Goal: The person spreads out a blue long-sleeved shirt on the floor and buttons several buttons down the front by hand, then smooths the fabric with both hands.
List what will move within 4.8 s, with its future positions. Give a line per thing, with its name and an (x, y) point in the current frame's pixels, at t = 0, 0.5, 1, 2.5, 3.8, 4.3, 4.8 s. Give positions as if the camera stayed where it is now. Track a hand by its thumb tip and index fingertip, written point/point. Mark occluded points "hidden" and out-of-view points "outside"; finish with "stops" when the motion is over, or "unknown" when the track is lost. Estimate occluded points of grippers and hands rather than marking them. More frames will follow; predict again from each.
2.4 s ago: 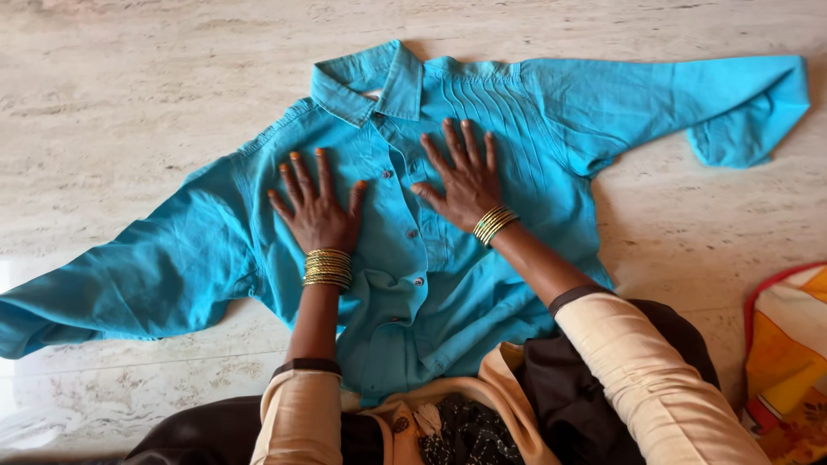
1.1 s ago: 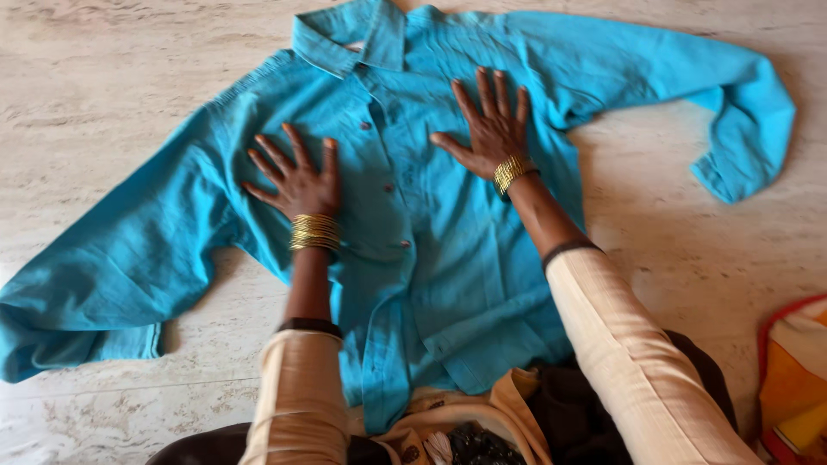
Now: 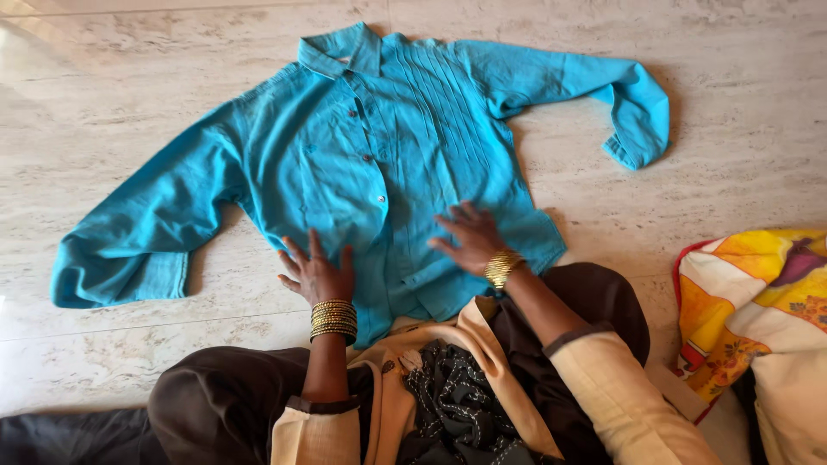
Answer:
blue long-sleeved shirt: (381, 194) (390, 183) (386, 205) (394, 187) (383, 107) (392, 118) (396, 134)
left hand: (349, 248)/(309, 231) (322, 242)/(330, 242) (331, 239)/(357, 234) (342, 148)/(300, 117) (289, 161)/(262, 148) (363, 248)/(355, 242) (341, 234)/(323, 228)
right hand: (433, 244)/(437, 213) (484, 220)/(501, 193) (484, 233)/(516, 191) (436, 132)/(467, 90) (452, 134)/(463, 96) (524, 164)/(537, 163) (534, 177)/(557, 154)

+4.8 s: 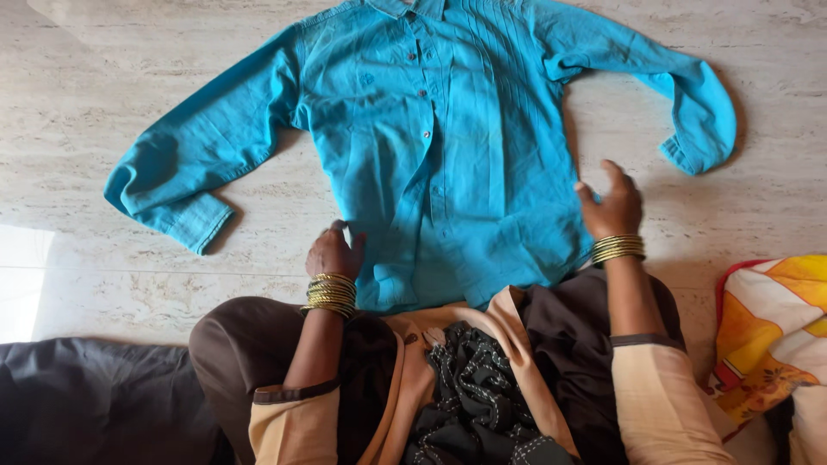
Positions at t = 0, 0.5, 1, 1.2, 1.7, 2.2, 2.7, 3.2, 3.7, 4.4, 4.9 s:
left hand: (365, 235)/(347, 228) (409, 260)/(390, 238) (336, 210)/(329, 210) (352, 216)/(344, 216) (379, 168)/(353, 148) (347, 119)/(297, 88) (407, 232)/(382, 195) (429, 258)/(417, 253) (430, 255)/(429, 244) (465, 283)/(462, 272) (440, 235)/(439, 228)
right hand: (573, 187)/(600, 163) (460, 245)/(470, 213) (451, 223)/(459, 204) (420, 258)/(426, 239) (471, 165)/(484, 145) (479, 102)/(511, 62) (493, 220)/(510, 178) (489, 229)/(493, 226) (475, 230)/(477, 223) (480, 222)/(481, 223) (450, 221)/(457, 214)

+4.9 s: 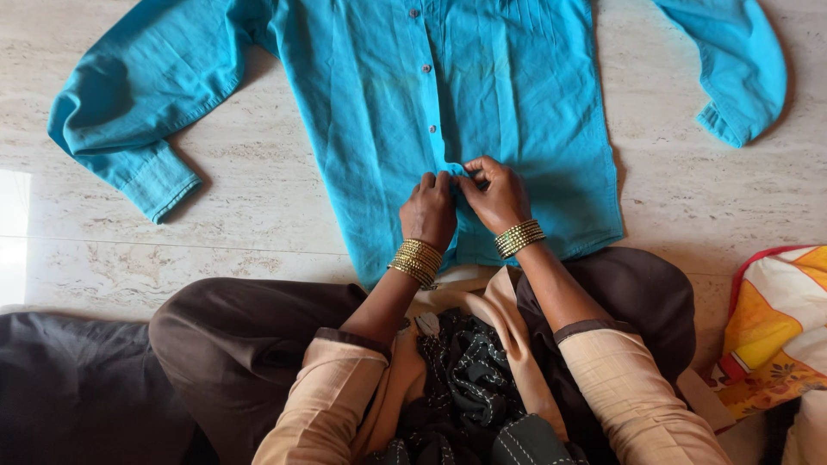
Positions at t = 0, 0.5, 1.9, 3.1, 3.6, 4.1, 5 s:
blue long-sleeved shirt: (428, 70) (428, 71) (420, 77) (428, 83) (429, 83) (450, 81) (448, 95)
left hand: (448, 193)/(447, 186) (451, 185)/(446, 182) (450, 191)/(450, 185) (453, 190)/(452, 186) (437, 183)/(431, 173) (430, 269)/(428, 261) (471, 286)/(461, 270)
right hand: (459, 178)/(467, 171) (476, 174)/(482, 172) (462, 187)/(467, 186) (463, 192)/(462, 185) (466, 187)/(468, 174) (497, 248)/(495, 238) (520, 239)/(523, 218)

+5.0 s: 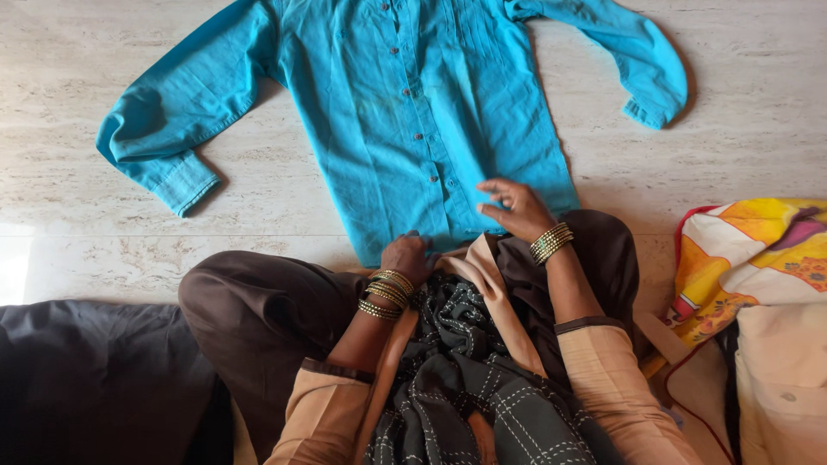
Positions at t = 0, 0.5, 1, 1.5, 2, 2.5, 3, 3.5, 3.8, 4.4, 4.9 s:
blue long-sleeved shirt: (407, 93) (400, 89) (395, 89) (391, 86) (394, 91) (395, 89) (396, 89) (398, 90) (393, 90) (397, 101) (407, 130)
left hand: (439, 258)/(430, 246) (444, 257)/(434, 243) (426, 196)/(419, 192) (418, 179)/(417, 178) (373, 157)/(332, 138) (329, 177)/(327, 179) (334, 174)/(331, 183) (309, 201)/(288, 203) (306, 184)/(262, 179) (377, 179)/(325, 160) (392, 221)/(343, 191)
right hand: (477, 211)/(480, 194) (449, 187)/(451, 172) (446, 178)/(457, 166) (438, 173)/(444, 172) (448, 167)/(469, 141) (459, 169)/(478, 146) (461, 170)/(480, 146) (467, 169)/(484, 149) (468, 165)/(488, 147) (456, 173)/(477, 141) (479, 208)/(493, 178)

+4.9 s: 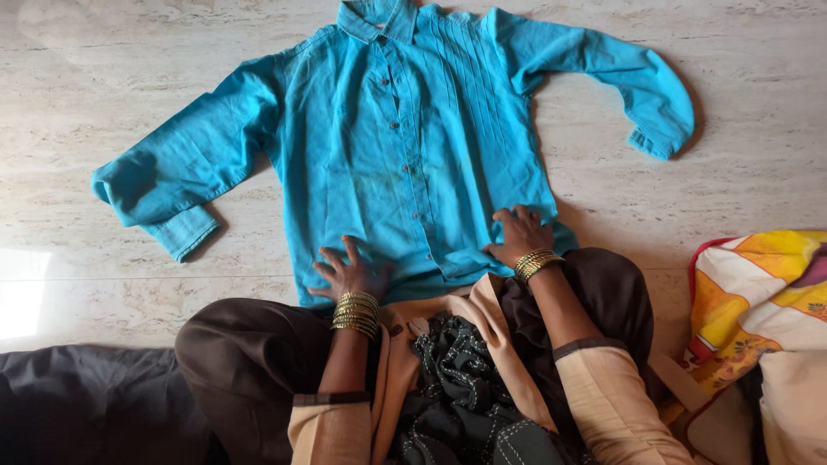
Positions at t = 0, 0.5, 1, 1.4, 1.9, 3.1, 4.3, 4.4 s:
blue long-sleeved shirt: (406, 168) (404, 173) (404, 185) (404, 199) (395, 192) (371, 110) (375, 88) (379, 102)
left hand: (395, 261)/(343, 232) (428, 261)/(388, 222) (428, 280)/(390, 236) (344, 191)/(312, 167) (306, 147)/(261, 125) (286, 43)/outside (360, 184)/(312, 154) (364, 201)/(317, 172)
right hand: (484, 244)/(497, 211) (442, 220)/(459, 177) (449, 247)/(462, 197) (445, 224)/(458, 187) (441, 137)/(467, 97) (430, 4)/outside (421, 165)/(434, 121) (438, 184)/(451, 143)

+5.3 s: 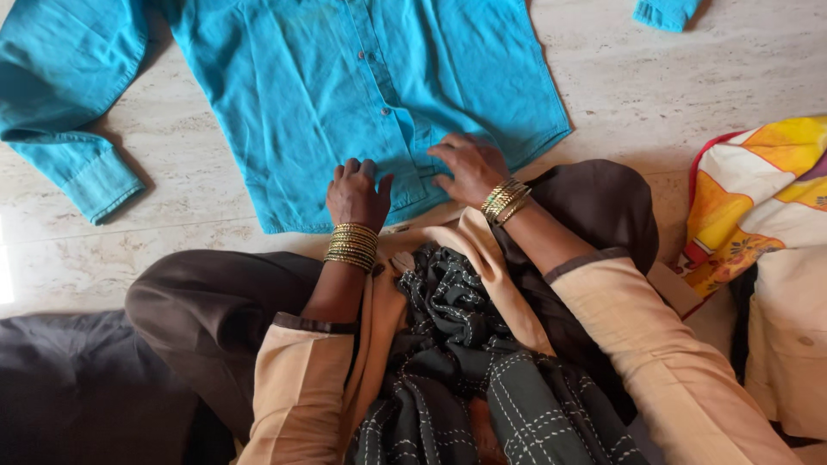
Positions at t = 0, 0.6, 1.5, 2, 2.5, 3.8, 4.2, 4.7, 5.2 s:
blue long-sleeved shirt: (355, 19) (346, 5) (349, 12) (355, 18) (358, 28) (322, 6) outside outside (343, 24)
left hand: (390, 178)/(373, 176) (398, 187)/(381, 173) (399, 184)/(383, 168) (356, 129)/(327, 116) (363, 138)/(311, 112) (237, 2)/outside outside (317, 95)/(265, 65) (343, 137)/(301, 104)
right hand: (439, 173)/(436, 154) (438, 175)/(435, 162) (439, 158)/(432, 152) (417, 160)/(422, 145) (430, 145)/(448, 98) outside outside (377, 59)/(397, 0) (393, 124)/(401, 73)

